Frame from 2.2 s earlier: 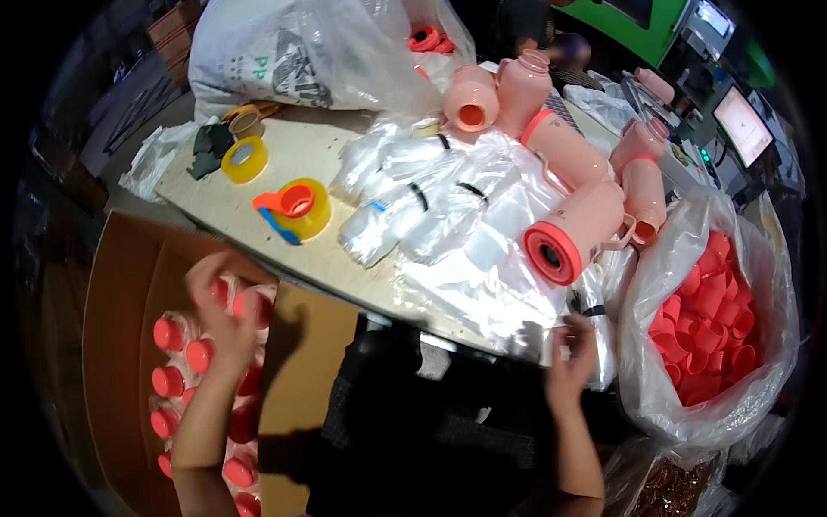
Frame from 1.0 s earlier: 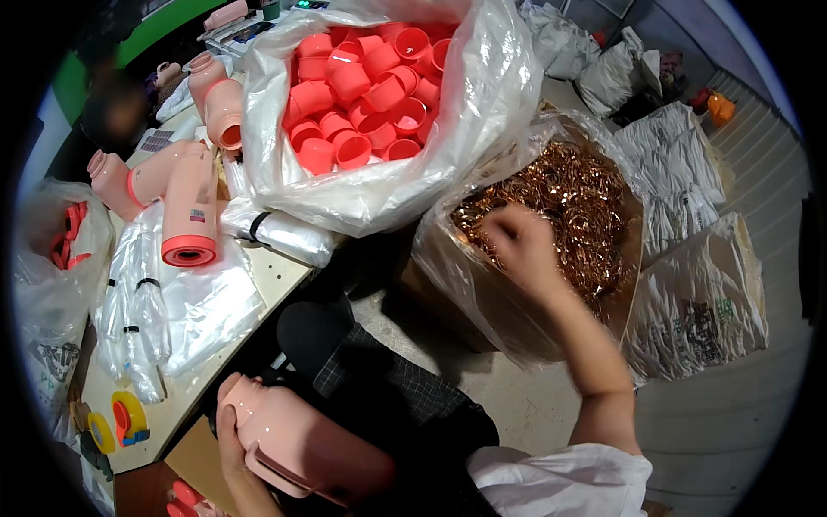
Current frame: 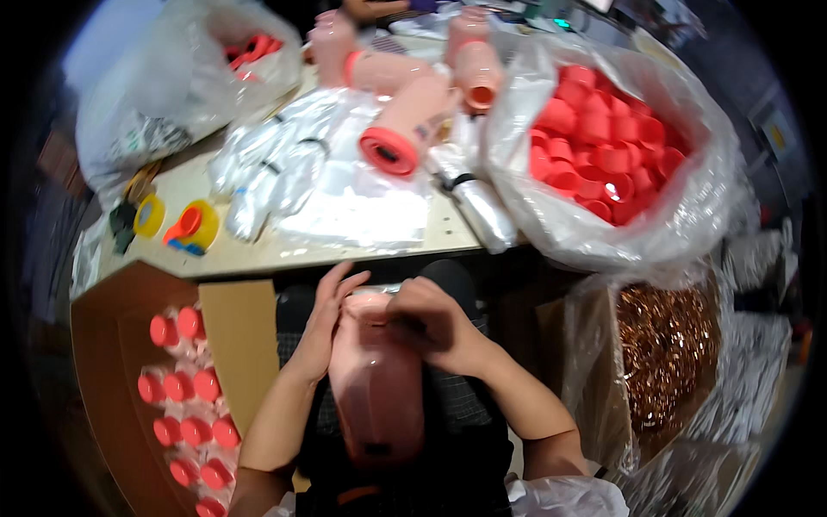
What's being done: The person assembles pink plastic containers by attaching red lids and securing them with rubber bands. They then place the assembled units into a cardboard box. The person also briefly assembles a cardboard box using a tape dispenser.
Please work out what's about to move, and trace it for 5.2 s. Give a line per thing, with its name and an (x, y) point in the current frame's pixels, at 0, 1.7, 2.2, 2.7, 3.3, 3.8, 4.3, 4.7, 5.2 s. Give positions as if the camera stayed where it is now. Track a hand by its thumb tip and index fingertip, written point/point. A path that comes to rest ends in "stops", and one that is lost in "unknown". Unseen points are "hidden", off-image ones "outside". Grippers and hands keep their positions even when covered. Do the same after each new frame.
pink thermos jug: (377, 377) (364, 329) (353, 302) (337, 258) (317, 294) (396, 342) (411, 343) (411, 343) (376, 347)
copper-coloured ring: hidden hidden (398, 356) (381, 275) hidden hidden hidden hidden hidden
red cup lid: hidden hidden hidden (542, 151) (366, 370) (344, 380) (331, 393) (322, 401) (313, 410)
clear plastic bag: hidden hidden hidden hidden hidden (354, 212) (378, 211) (412, 207) (404, 272)
left hand: (330, 292)/(352, 266) (333, 346)/(351, 332) (342, 345)/(333, 311) (334, 307)/(318, 274) (282, 339)/(269, 309) (352, 270)/(357, 273) (351, 199)/(360, 210) (410, 266)/(415, 272) (364, 316)/(347, 282)
right hand: (403, 325)/(396, 316) (382, 443)/(375, 440) (529, 154)/(549, 148) (532, 146)/(544, 141) (398, 337)/(372, 347) (437, 310)/(425, 271) (426, 268)/(424, 267) (417, 275)/(418, 267) (453, 329)/(464, 296)

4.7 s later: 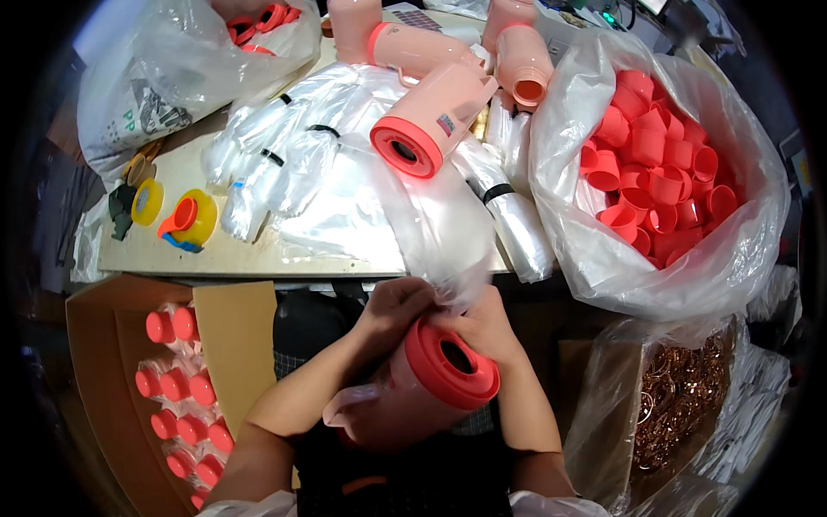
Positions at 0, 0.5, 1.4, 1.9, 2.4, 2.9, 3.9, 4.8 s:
pink thermos jug: (416, 388) (380, 389) (147, 331) (142, 367) (152, 366) (164, 364) hidden hidden
red cup lid: (316, 454) (306, 454) (133, 324) (130, 360) (139, 360) (151, 360) hidden hidden
clear plastic bag: (437, 233) (420, 319) (151, 332) (147, 370) (157, 369) (169, 366) hidden hidden
cardboard box of thermos jugs: (174, 381) (174, 381) (174, 381) (188, 432) (155, 357) (166, 445) (228, 457) (204, 456)
left hand: (427, 296)/(433, 303) (369, 354)/(352, 314) (159, 346)/(149, 354) (302, 391)/(325, 386) (149, 377)/(125, 347) (261, 498)/(259, 488) outside (244, 449)/(245, 458)
right hand: (435, 310)/(436, 299) (467, 373)/(484, 335) (203, 390)/(180, 350) (470, 391)/(470, 384) (378, 369)/(372, 361) (156, 294)/(159, 280) (203, 471)/(173, 452) (277, 466)/(268, 463)

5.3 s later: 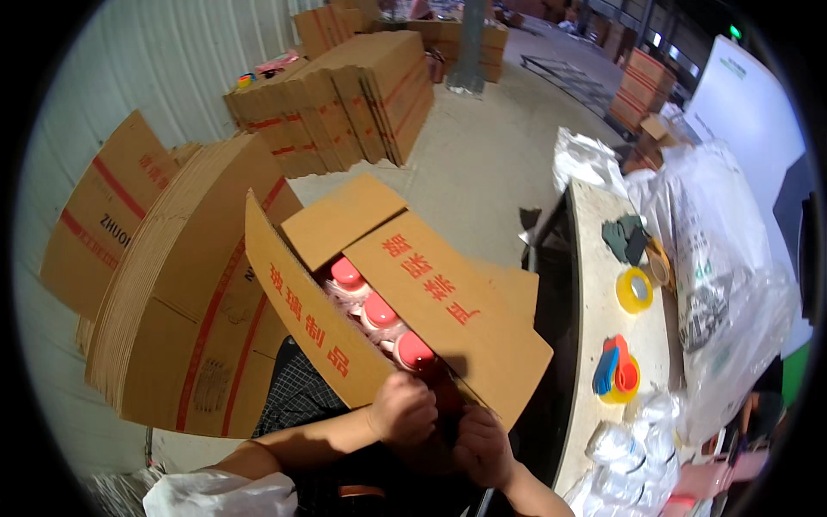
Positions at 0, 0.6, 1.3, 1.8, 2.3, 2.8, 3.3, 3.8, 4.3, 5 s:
cardboard box of thermos jugs: (388, 310) (393, 319) (392, 310) (413, 299) (533, 142) stops
empty cardboard box: (213, 304) (213, 304) (213, 304) (213, 304) (213, 304) (243, 221) (254, 197) (420, 57) (554, 105) (480, 255)
left hand: (409, 400)/(410, 399) (458, 386)/(459, 369) (343, 265)/(325, 238) (391, 166)/(371, 175) (393, 171)/(390, 139) (205, 318)/(198, 308) (154, 279)/(149, 267) (253, 105)/(269, 73) (269, 202)/(280, 179) (338, 255)/(370, 233)
right hand: (445, 451)/(461, 448) (433, 484)/(452, 484) (429, 416)/(455, 393) (498, 382)/(477, 381) (499, 195)/(472, 202) (213, 246)/(242, 250) (243, 260)/(255, 251) (613, 119)/(613, 99) (704, 317)/(720, 285) (477, 314)/(496, 301)

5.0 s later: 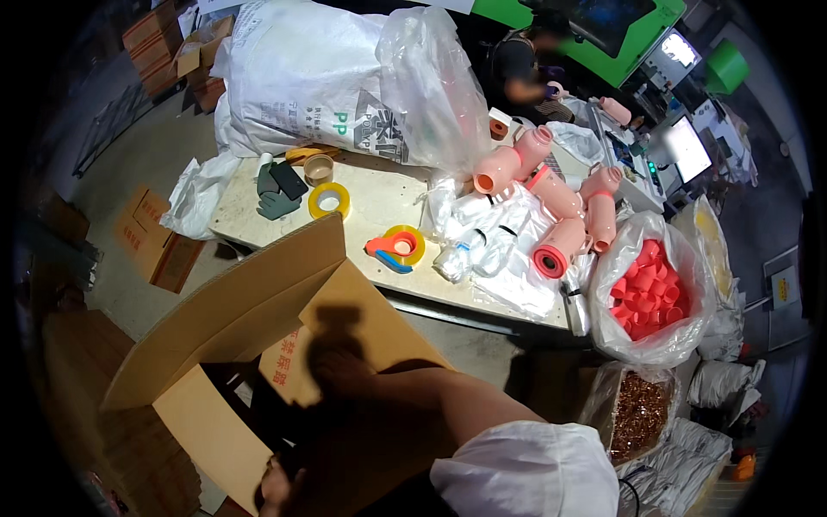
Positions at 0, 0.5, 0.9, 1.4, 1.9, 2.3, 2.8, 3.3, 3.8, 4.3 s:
empty cardboard box: (291, 381) (305, 410) (321, 419) (319, 409) (304, 418) stops
orange and blue tape dispenser: (397, 248) (397, 248) (391, 245) (342, 340) (329, 415) (332, 419) (334, 421) (338, 417) (332, 413) (321, 407)
left hand: (310, 479)/(282, 456) (313, 440)/(290, 424) (307, 467)/(270, 460) (323, 447)/(282, 441) (291, 437)/(305, 435) (296, 442)/(306, 445) (304, 445)/(309, 447) (303, 453)/(304, 456) (280, 453)/(276, 453) (274, 463)/(268, 448)
right hand: (334, 381)/(323, 364) (250, 377)/(265, 364) (390, 263)/(399, 236) (348, 336)/(350, 325) (332, 420)/(322, 401) (339, 427)/(328, 404) (341, 430)/(328, 408) (339, 424)/(333, 400) (331, 423)/(330, 400) (314, 416)/(321, 398)

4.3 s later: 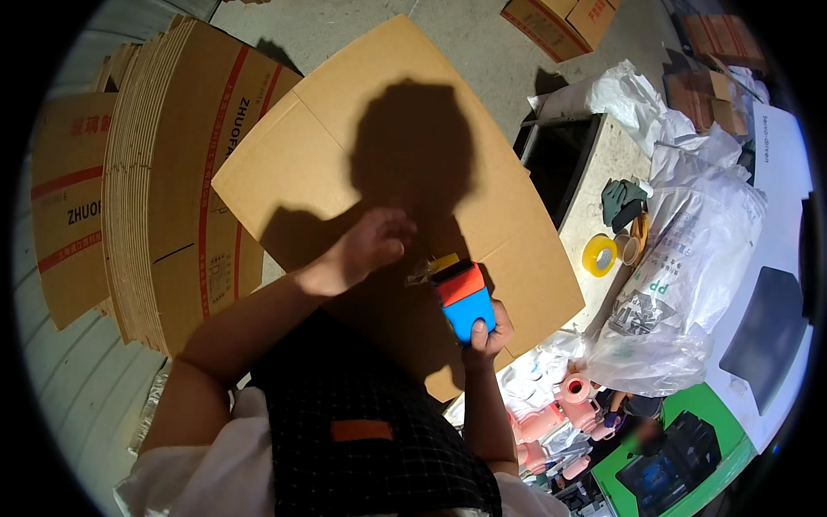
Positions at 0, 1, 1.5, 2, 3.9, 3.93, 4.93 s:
empty cardboard box: (397, 207) (397, 207) (414, 206) (402, 235) (483, 240) (485, 242) (431, 206)
orange and blue tape dispenser: (463, 299) (350, 162) (340, 142) (539, 389) (552, 318) stops
left hand: (401, 246)/(404, 213) (267, 50)/(269, 61) (326, 64)/(308, 62) (303, 49)/(275, 49) (387, 297)/(405, 274) (389, 298)/(406, 279) (427, 291)/(432, 281)
right hand: (478, 322)/(474, 300) (363, 191)/(399, 146) (324, 205)/(344, 132) (521, 398)/(537, 370) (439, 274)/(447, 279) (437, 277)/(448, 278) (426, 286)/(420, 281)

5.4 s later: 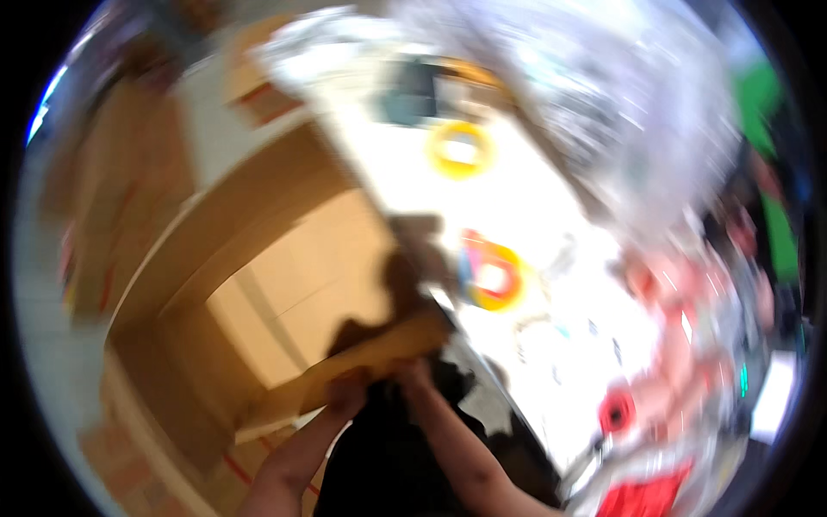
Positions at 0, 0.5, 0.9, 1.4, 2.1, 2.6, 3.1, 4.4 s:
empty cardboard box: (278, 310) (294, 308) (284, 303) stops
pink thermos jug: (656, 278) (656, 278) (659, 277) (609, 287) (564, 218) stops
pink thermos jug: (698, 284) (698, 284) (697, 283) (645, 328) (600, 286) (602, 272) stops
pink thermos jug: (680, 343) (680, 343) (680, 343) (680, 343) (676, 347) (619, 336) (637, 332) (633, 338)
pink thermos jug: (709, 374) (709, 374) (709, 374) (709, 374) (709, 374) (709, 374) (704, 372) (573, 497)
left hand: (362, 382)/(362, 378) (391, 416)/(384, 385) (633, 300)/(632, 254) (548, 344)/(538, 323) (573, 344)/(595, 295) (624, 348)/(635, 306) (644, 379)/(649, 338) (428, 465)/(427, 454)
right hand: (387, 362)/(388, 358) (566, 400)/(578, 393) (707, 286)/(731, 274) (642, 379)/(638, 380) (666, 375)/(694, 364) (625, 361)/(635, 352) (718, 371)/(732, 374) (606, 516)/(619, 487)

